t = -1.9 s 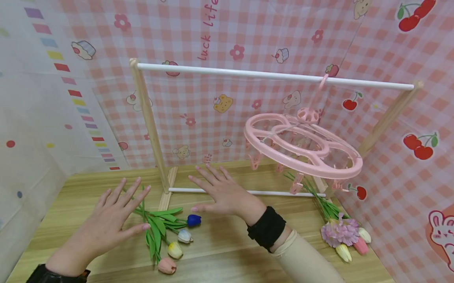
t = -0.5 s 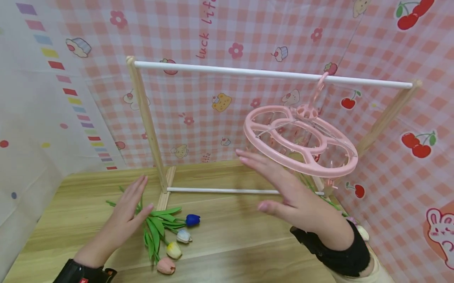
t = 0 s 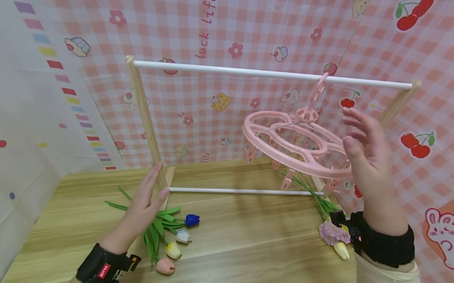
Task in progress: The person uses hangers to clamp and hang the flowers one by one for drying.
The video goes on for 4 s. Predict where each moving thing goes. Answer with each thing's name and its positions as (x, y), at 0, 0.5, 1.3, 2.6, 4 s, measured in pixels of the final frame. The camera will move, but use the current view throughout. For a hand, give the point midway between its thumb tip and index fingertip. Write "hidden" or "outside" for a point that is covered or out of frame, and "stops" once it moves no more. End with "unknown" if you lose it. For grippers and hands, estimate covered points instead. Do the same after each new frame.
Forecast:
left hand: (168, 175) (180, 170) (178, 168) (222, 158) (266, 144)
right hand: (340, 124) (381, 117) unknown

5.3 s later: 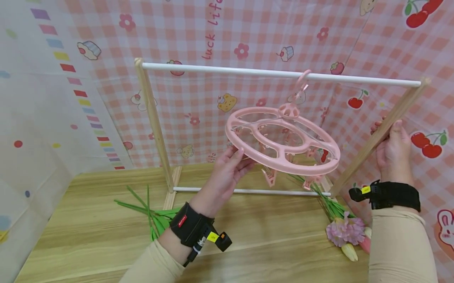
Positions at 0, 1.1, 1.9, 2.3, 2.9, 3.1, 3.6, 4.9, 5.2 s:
pink round clip hanger: (283, 138) (267, 137) (271, 138) stops
pale pink tulip: (152, 226) (152, 226) (152, 226) (152, 226) (152, 226) (152, 226) (152, 226) (146, 233) (145, 233)
left hand: (244, 145) (228, 148) (216, 160) (194, 176) (157, 194) (148, 198) (140, 211) (153, 214) (152, 212)

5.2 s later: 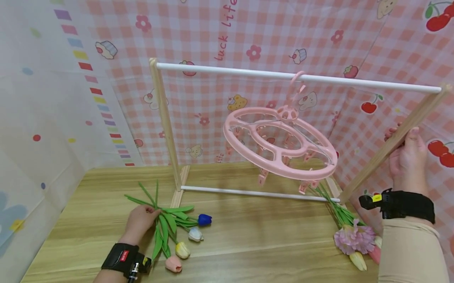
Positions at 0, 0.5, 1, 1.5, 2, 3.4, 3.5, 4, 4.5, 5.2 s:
pale pink tulip: (160, 230) (158, 227) (154, 223) (154, 220) (155, 212) (167, 190) (170, 188) (168, 190) (169, 192) (182, 190)
left hand: (160, 210) (155, 205) (151, 199) (150, 194) (148, 189) (144, 176) (146, 177) (152, 180) (154, 181) (164, 183)
right hand: (401, 124) (401, 124) (401, 124) (401, 124) (400, 124) (400, 124) (401, 124) (401, 124) (404, 136) (340, 171)

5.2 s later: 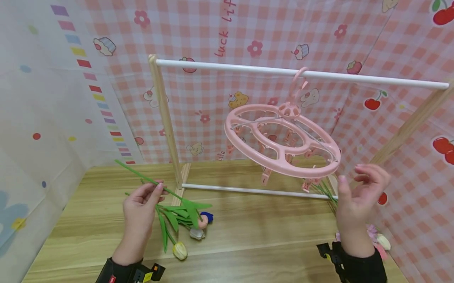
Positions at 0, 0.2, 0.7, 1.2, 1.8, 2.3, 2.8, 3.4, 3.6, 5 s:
pale pink tulip: (181, 199) (186, 198) (196, 201) (203, 202) (208, 202) (218, 199) (226, 193) (227, 191) stops
left hand: (164, 182) (169, 182) (180, 183) (188, 184) (191, 183) (199, 181) (207, 178) (209, 177) (210, 176) (212, 172)
right hand: (344, 170) (307, 190) (264, 196) (263, 172) (262, 171) (253, 172) (242, 167) stops

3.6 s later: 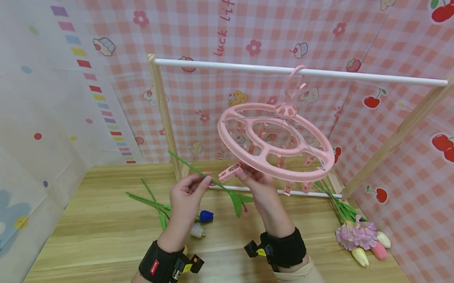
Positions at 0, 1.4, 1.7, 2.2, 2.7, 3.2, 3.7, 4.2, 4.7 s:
pale pink tulip: (227, 189) (229, 188) (229, 187) (235, 185) (243, 184) (249, 186) stops
left hand: (209, 175) (211, 170) (212, 170) (207, 173) (202, 176) (196, 177) (186, 179) (172, 183) (163, 188)
right hand: (238, 166) (239, 167) (239, 167) (242, 166) (249, 169) (255, 179) (255, 209) (284, 206) (345, 162)

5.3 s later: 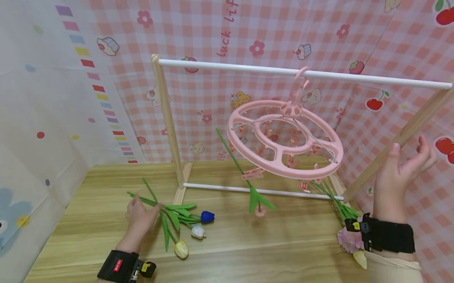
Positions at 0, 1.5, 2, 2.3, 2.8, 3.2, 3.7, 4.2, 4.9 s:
yellow tulip: (164, 217) (166, 215) (167, 214) (162, 216) (166, 207) (168, 205) (168, 203) (167, 199) (163, 191)
left hand: (151, 195) (158, 201) (157, 201) (157, 195) (164, 184) (164, 182) (165, 180) (157, 178) (143, 176)
right hand: (399, 140) (383, 141) stops

